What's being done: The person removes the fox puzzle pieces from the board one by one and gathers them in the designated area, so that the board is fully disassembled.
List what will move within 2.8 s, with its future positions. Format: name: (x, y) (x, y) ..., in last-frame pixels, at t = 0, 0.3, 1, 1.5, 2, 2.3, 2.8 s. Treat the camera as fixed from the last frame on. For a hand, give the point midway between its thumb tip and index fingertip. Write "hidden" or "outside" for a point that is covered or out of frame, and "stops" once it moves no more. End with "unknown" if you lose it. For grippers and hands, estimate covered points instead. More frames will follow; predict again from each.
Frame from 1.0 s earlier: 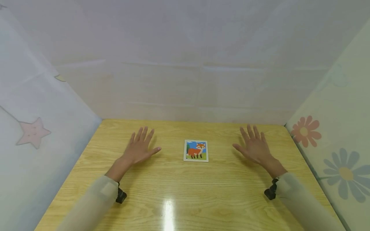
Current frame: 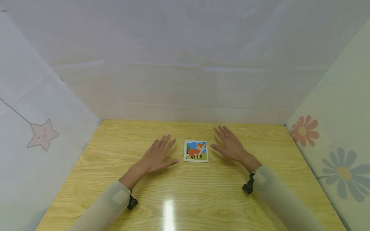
left hand: (172, 150) (177, 154) (184, 160) (185, 162) stops
right hand: (208, 137) (202, 138) (192, 141) (189, 141) (185, 143) stops

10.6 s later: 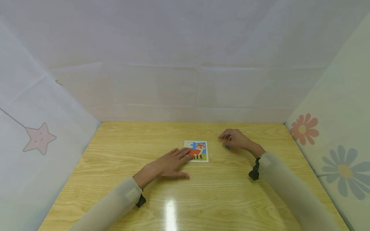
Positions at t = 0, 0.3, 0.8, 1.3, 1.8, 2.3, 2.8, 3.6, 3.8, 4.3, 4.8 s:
right hand: (216, 141) (208, 141) (197, 142) (190, 144) (189, 145) (190, 146) (190, 145) (190, 144) (190, 144) (191, 144) (192, 142)

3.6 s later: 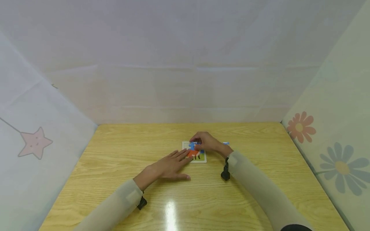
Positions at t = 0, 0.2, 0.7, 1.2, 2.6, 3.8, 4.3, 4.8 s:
puzzle piece with blue sky and fox ear: (194, 146) (194, 146) (194, 145) (194, 144) (213, 143) (233, 144) (237, 145) (237, 145)
right hand: (187, 145) (187, 145) (188, 144) (189, 142) (209, 142) (229, 143) (232, 144) (233, 144)

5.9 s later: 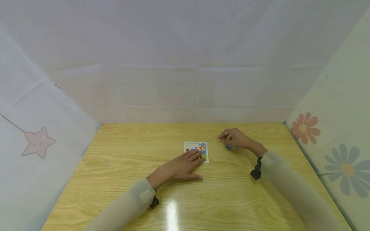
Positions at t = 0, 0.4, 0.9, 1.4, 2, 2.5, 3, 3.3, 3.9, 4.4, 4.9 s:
puzzle piece with fox face: (202, 147) (202, 147) (202, 147) (202, 147) (202, 147) (202, 147) (202, 146) (202, 145) (205, 145) (213, 144) (223, 143)
right hand: (216, 140) (207, 141) (200, 144) (197, 147) (197, 148) (197, 148) (196, 144) (196, 144) (199, 142) (206, 142) (217, 141)

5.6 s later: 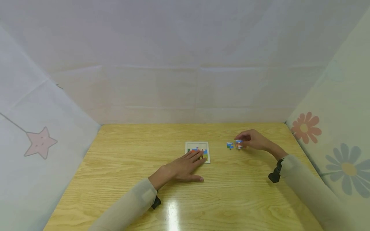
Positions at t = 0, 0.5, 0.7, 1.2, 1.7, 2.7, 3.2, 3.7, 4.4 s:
puzzle piece with fox face: (239, 144) (247, 145) (250, 146) (252, 146) (252, 146) hidden hidden (252, 147) (252, 147)
right hand: (233, 142) (241, 143) (244, 144) (245, 145) (246, 145) (231, 141) (213, 141) (197, 143) (188, 148)

